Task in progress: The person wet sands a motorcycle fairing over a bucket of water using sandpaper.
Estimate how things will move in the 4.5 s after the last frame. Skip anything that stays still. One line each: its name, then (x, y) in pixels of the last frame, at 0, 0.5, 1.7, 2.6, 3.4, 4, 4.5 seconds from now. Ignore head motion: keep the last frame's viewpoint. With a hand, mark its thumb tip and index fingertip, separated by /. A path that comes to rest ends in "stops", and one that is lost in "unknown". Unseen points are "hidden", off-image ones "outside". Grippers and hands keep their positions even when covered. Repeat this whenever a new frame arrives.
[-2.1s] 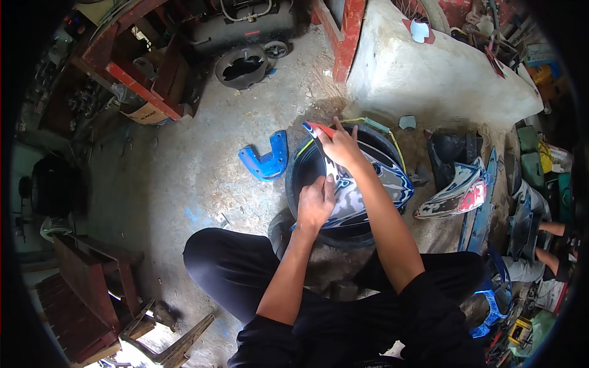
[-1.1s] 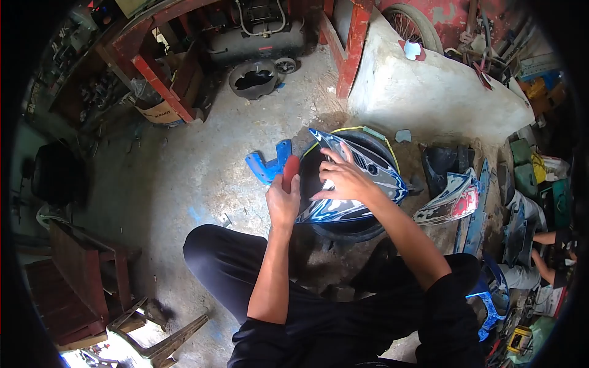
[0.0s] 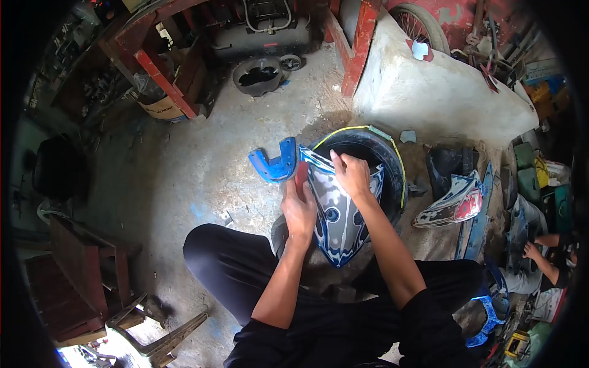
blue, white and grey motorcycle fairing: (341, 204) (355, 206) stops
red sandpaper pad: (302, 177) (327, 183) (321, 181) (323, 186) (321, 169) (316, 160) (326, 168)
left hand: (306, 182)/(300, 176) (327, 193)/(322, 186) (341, 189)/(326, 175) (339, 194)/(328, 181) (331, 175)/(319, 165) (325, 165)/(313, 155) (335, 177)/(325, 167)
right hand: (332, 154)/(340, 168) (341, 162)/(352, 170) (348, 165)/(357, 172) stops

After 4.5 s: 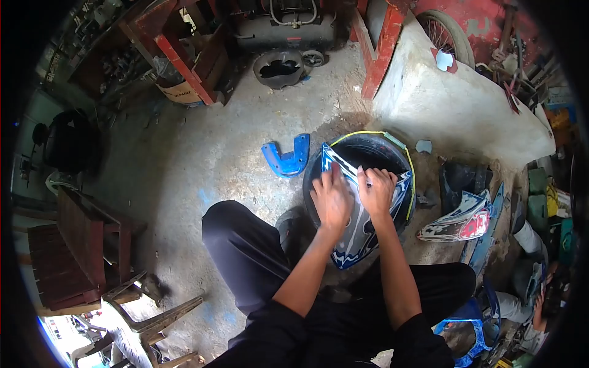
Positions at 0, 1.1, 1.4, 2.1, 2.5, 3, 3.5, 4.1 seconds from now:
red sandpaper pad: (335, 171) (341, 177) (347, 179) (340, 171) (338, 176) (336, 172) (337, 173) (343, 174)
left hand: (343, 181)/(335, 169) (349, 191)/(342, 176) (353, 196)/(346, 176) (352, 188)/(342, 170) (348, 192)/(340, 171) (345, 188)/(335, 169) (349, 183)/(339, 165) (354, 187)/(345, 171)
right hand: (361, 171)/(366, 179) (368, 169)/(366, 174) (372, 170)/(373, 175) stops

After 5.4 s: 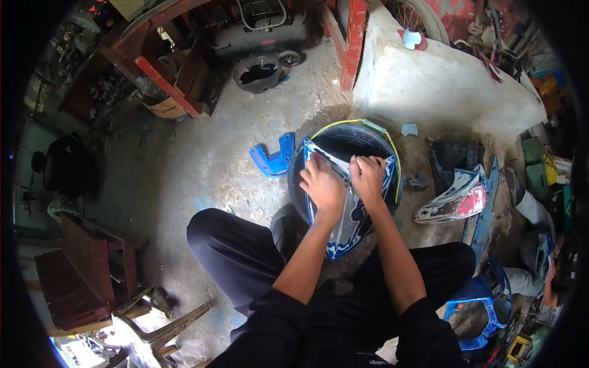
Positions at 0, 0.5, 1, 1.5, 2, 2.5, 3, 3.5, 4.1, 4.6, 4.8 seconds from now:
red sandpaper pad: (317, 161) (311, 158) (319, 175) (314, 172) hidden hidden hidden hidden hidden hidden hidden
left hand: (329, 167)/(318, 157) (324, 167)/(314, 155) (332, 185)/(323, 171) (320, 168)/(303, 155) (323, 167)/(311, 154) (336, 175)/(322, 162) (323, 161)/(313, 153) (319, 162)/(309, 155) (321, 165)/(313, 156) (319, 164)/(313, 155) (311, 163)/(306, 158)

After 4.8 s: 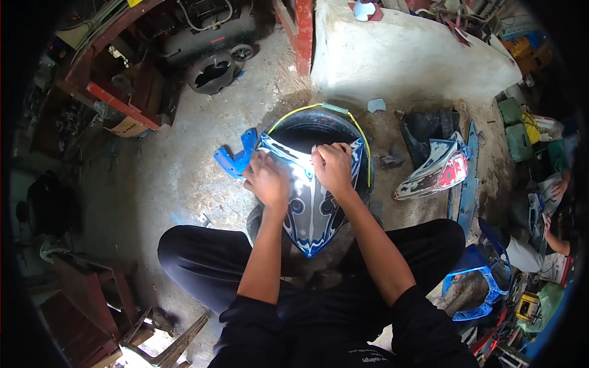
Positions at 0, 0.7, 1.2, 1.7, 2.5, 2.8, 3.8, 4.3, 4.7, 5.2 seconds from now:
left hand: (270, 160)/(264, 156) (274, 162)/(265, 153) (278, 164)/(264, 154) (281, 165)/(274, 156) (274, 165)/(265, 154) (277, 168)/(267, 155) (295, 176)/(286, 161) (296, 173)/(287, 159) (272, 163)/(262, 153) (269, 158)/(259, 149)

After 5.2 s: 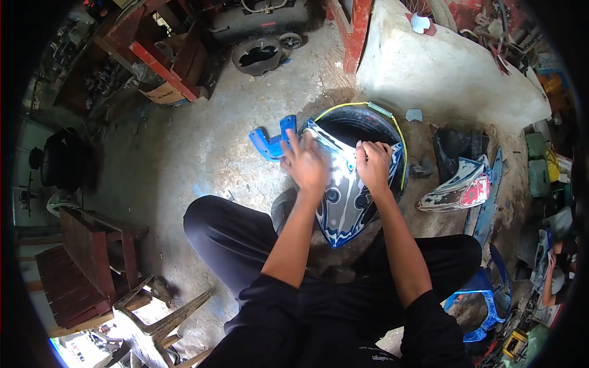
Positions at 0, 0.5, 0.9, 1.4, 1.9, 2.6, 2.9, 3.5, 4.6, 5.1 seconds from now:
left hand: (314, 145)/(305, 134) (334, 156)/(328, 144) (331, 162)/(323, 149) (349, 168)/(343, 153) (318, 154)/(310, 143) (352, 174)/(346, 156) (354, 178)/(350, 161) (347, 168)/(342, 152) (330, 150)/(323, 139) (330, 160)/(323, 150)

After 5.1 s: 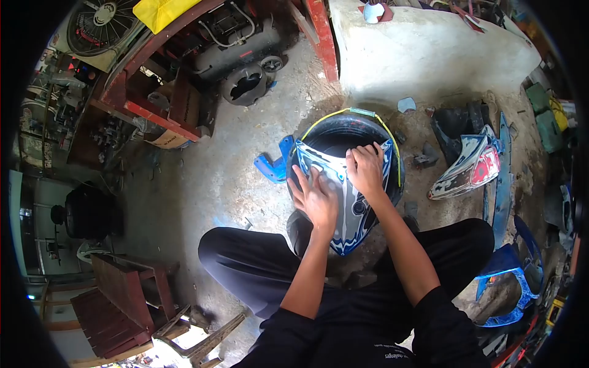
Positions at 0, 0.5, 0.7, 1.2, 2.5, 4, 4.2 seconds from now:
left hand: (320, 174)/(313, 166) (308, 164)/(302, 155) (306, 162)/(301, 154) (308, 171)/(302, 161) (306, 163)/(300, 155) (315, 178)/(307, 169) (304, 153)/(297, 146)

